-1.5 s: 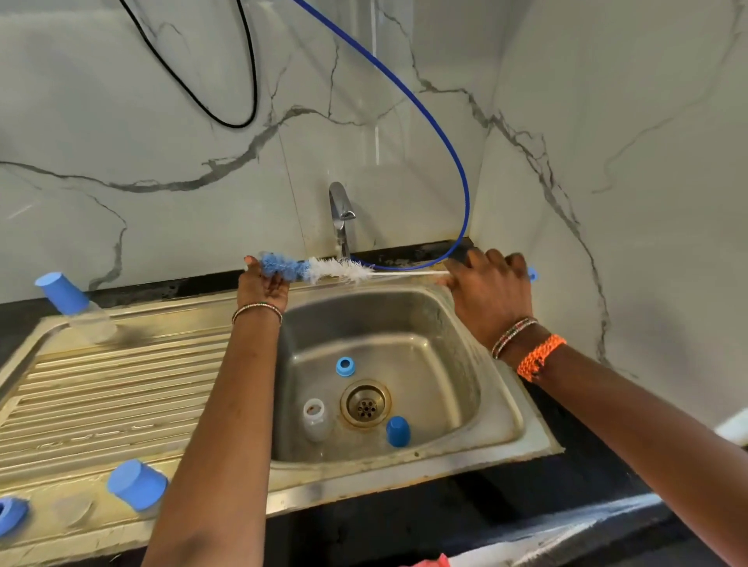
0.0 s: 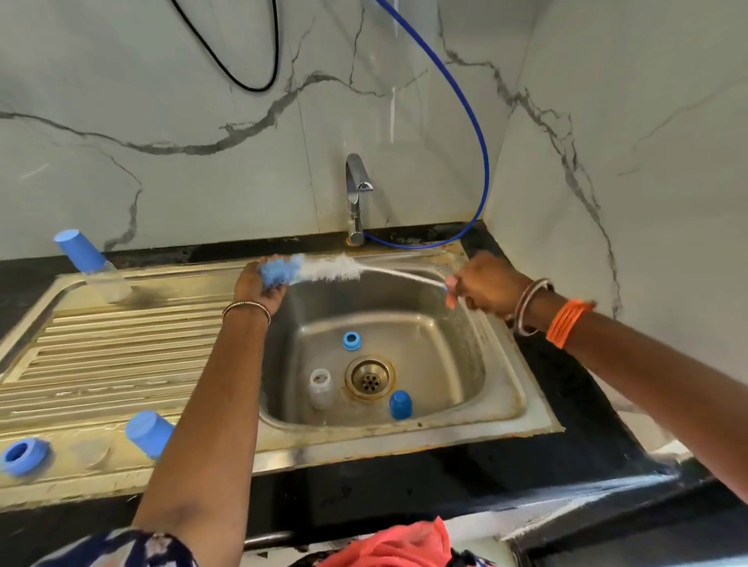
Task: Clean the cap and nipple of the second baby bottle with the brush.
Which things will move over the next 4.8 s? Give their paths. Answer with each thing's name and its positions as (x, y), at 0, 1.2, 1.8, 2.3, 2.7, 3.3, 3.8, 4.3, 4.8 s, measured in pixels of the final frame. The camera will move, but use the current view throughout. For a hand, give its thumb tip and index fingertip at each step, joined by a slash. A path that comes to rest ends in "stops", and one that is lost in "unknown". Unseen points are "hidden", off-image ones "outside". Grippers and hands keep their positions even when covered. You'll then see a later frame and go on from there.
blue and white bottle brush: (356, 268) (342, 273) (329, 287) (362, 256) (363, 285) (357, 282) (361, 283) (359, 278) (368, 298)
left hand: (268, 263)/(275, 259) (229, 290)/(244, 295) (218, 240)/(235, 237) (248, 246)/(277, 235) (253, 229)/(273, 228) (257, 260)/(285, 257) (270, 252)/(290, 264) (275, 271)/(294, 273) (247, 239)/(256, 231)
right hand: (444, 284)/(448, 309) (430, 281)/(417, 276) (402, 318)/(392, 332) (456, 272)/(452, 268) (447, 316)/(453, 325) (451, 292)/(451, 288) (444, 308)/(455, 295) (453, 293)/(466, 291) (458, 332)/(472, 343)

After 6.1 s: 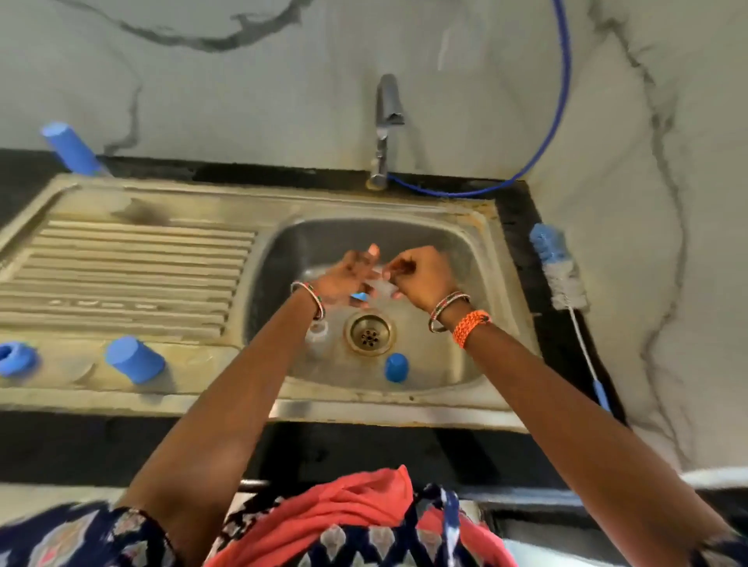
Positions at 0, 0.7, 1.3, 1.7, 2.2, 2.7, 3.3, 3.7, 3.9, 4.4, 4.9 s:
blue and white bottle brush: (569, 302) (569, 302) (569, 302) (569, 302) (569, 302) (584, 310) (411, 315) (354, 277) (352, 248) (365, 237) (353, 208)
small blue bottle cap: (396, 367) (396, 367) (386, 364) (392, 289) (468, 300) (479, 297) (307, 271) (242, 257) (242, 245) (260, 228) (244, 203)
clear bottle nipple: (380, 282) (315, 317) hidden hidden hidden hidden hidden hidden hidden hidden hidden
left hand: (389, 268)/(381, 270) (296, 306)/(299, 297) (340, 312)/(351, 306) (372, 307)/(377, 328) (464, 284)/(470, 298) (465, 270)/(486, 302) (292, 260)/(326, 267) (223, 233)/(241, 250) (233, 224)/(244, 230) (248, 195)/(266, 210) (238, 185)/(259, 189)
right hand: (392, 277)/(388, 277) (331, 313)/(325, 308) (381, 374)/(388, 340) (384, 289)/(396, 284) (546, 348)/(554, 330) (630, 435)/(620, 404) (494, 387)/(494, 386) (442, 306)/(432, 307) (439, 274)/(427, 272) (430, 252)/(441, 248) (469, 213)/(469, 195)

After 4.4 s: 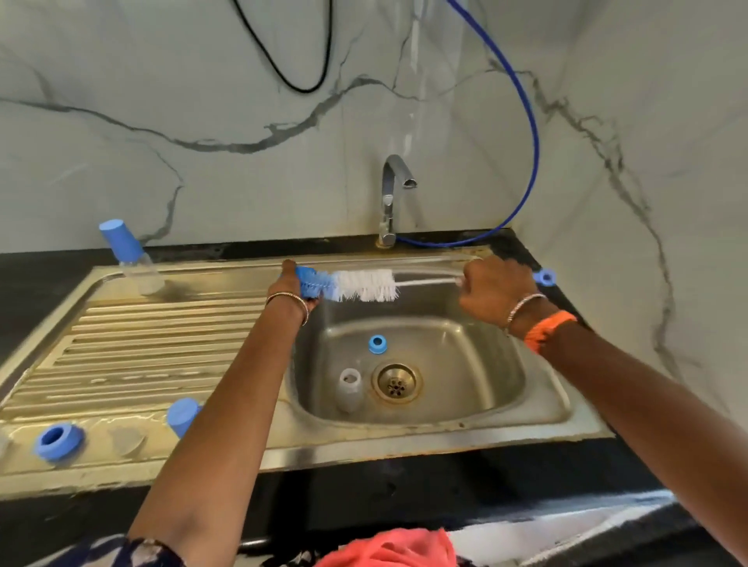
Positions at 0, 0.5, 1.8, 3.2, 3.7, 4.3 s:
blue and white bottle brush: (393, 284) (380, 259) (375, 263) (392, 308) (391, 294) (378, 281)
small blue bottle cap: (306, 282) (292, 262) (277, 279) (308, 286) (306, 293) (287, 276)
left hand: (294, 255)/(307, 268) (285, 248)/(299, 251) (275, 258)/(282, 265) (303, 279)/(310, 274) (312, 278)/(313, 285) (286, 263)/(299, 264)
right hand: (463, 282)/(470, 279) (491, 246)/(488, 232) (476, 246)/(471, 242) (465, 310)/(472, 335) (466, 284)/(475, 301) (447, 289)/(453, 313)

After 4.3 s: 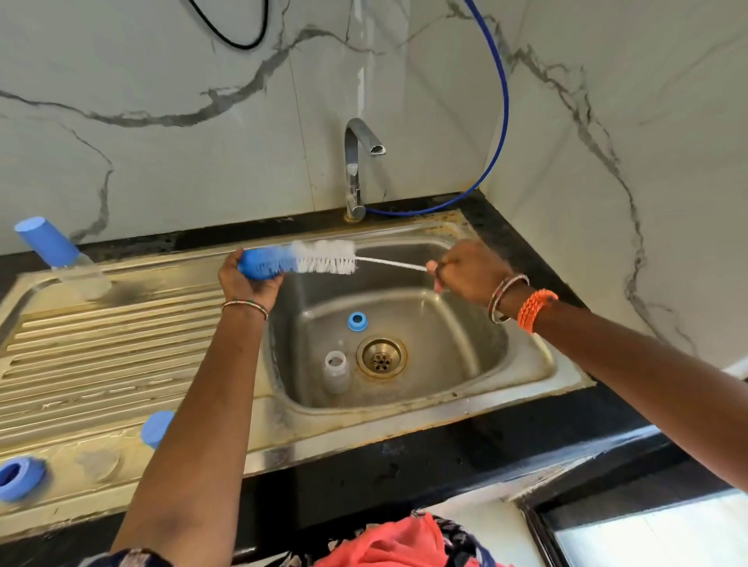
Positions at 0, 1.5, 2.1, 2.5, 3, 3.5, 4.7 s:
blue and white bottle brush: (353, 258) (340, 261) (349, 255) (369, 240) (366, 246) (398, 266) (550, 274)
small blue bottle cap: (254, 264) (248, 249) (252, 240) (265, 235) (255, 233) (278, 237) (408, 328)
left hand: (250, 250)/(264, 249) (241, 230)/(249, 239) (240, 222)/(262, 229) (252, 213)/(269, 234) (255, 207)/(261, 221) (256, 219)/(277, 228) (418, 305)/(425, 307)
right hand: (428, 262)/(437, 286) (420, 268)/(426, 283) (432, 266)/(442, 285) (455, 245)/(457, 240) (451, 260)/(453, 257) (487, 301)/(498, 310) (411, 334)/(411, 301)

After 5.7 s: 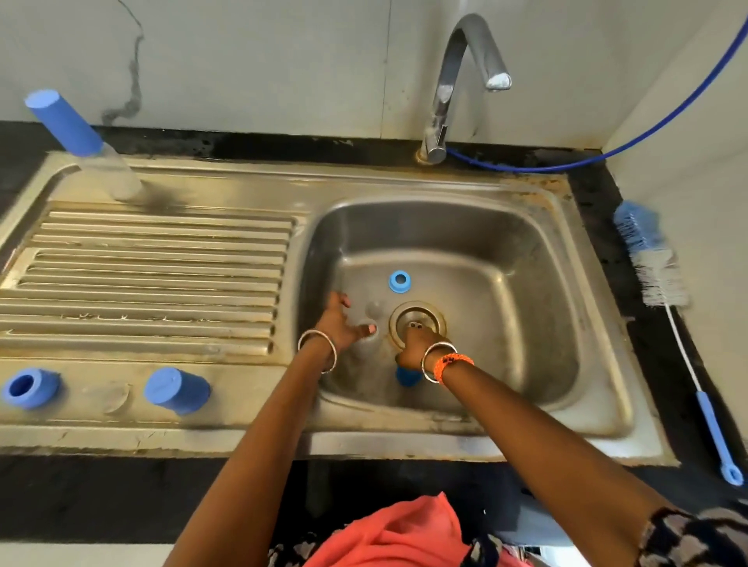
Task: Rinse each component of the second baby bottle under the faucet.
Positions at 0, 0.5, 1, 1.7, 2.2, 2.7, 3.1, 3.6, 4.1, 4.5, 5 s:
small clear baby bottle: (360, 339) (393, 307) (418, 233) (434, 237) (437, 232) (440, 209) (437, 203) (441, 184) (434, 191) (444, 191) (455, 211)
left hand: (373, 330)/(351, 308) (397, 290)/(393, 284) (419, 224)/(414, 215) (431, 223)/(428, 218) (430, 206)/(441, 201) (420, 182)/(438, 193) (416, 175)/(432, 194) (427, 164)/(440, 182) (420, 193)/(437, 196) (421, 172)/(455, 187) (443, 179)/(469, 223)
right hand: (404, 358)/(409, 348) (434, 262)/(431, 273) (437, 135)/(436, 142) (431, 143)/(435, 145) (441, 175)/(428, 197) (443, 176)/(436, 181) (447, 167)/(436, 184) (454, 149)/(440, 188) (415, 187)/(446, 174) (440, 162)/(449, 177) (449, 175)/(448, 180)

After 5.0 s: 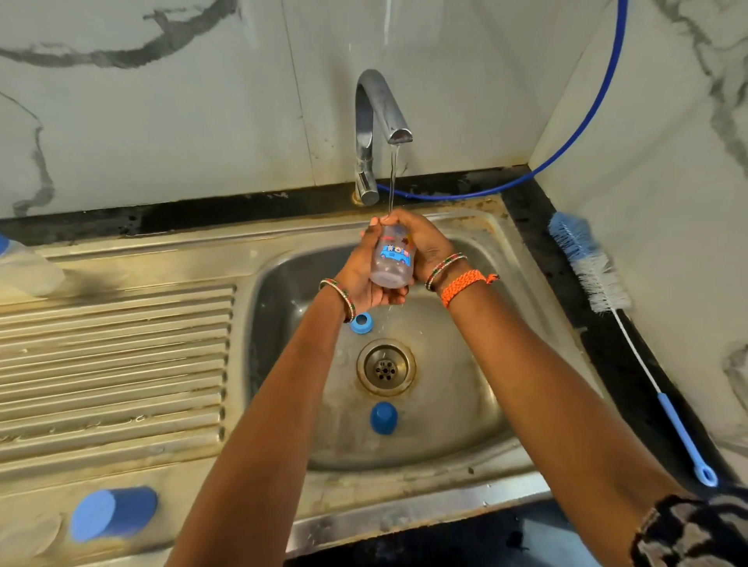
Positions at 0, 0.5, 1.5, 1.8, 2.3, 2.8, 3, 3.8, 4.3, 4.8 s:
small clear baby bottle: (393, 255) (379, 245) (372, 251) (375, 256) (373, 244) (366, 247) (370, 249) (379, 257) (381, 231) (382, 224)
left hand: (375, 225)/(410, 263) (358, 246)/(386, 254) (346, 243)/(380, 257) (345, 239)/(360, 257) (346, 240)/(371, 253) (349, 244)/(377, 263) (357, 258)/(379, 267) (371, 270)/(390, 276) (343, 291)/(355, 294) (331, 282)/(346, 279)
right hand: (380, 220)/(380, 225) (369, 208)/(368, 208) (368, 219)/(369, 211) (374, 227)/(377, 225) (373, 200)/(371, 225) (381, 217)/(368, 237) (371, 203)/(370, 234) (379, 219)/(367, 235) (363, 223)/(380, 207) (360, 222)/(379, 206)

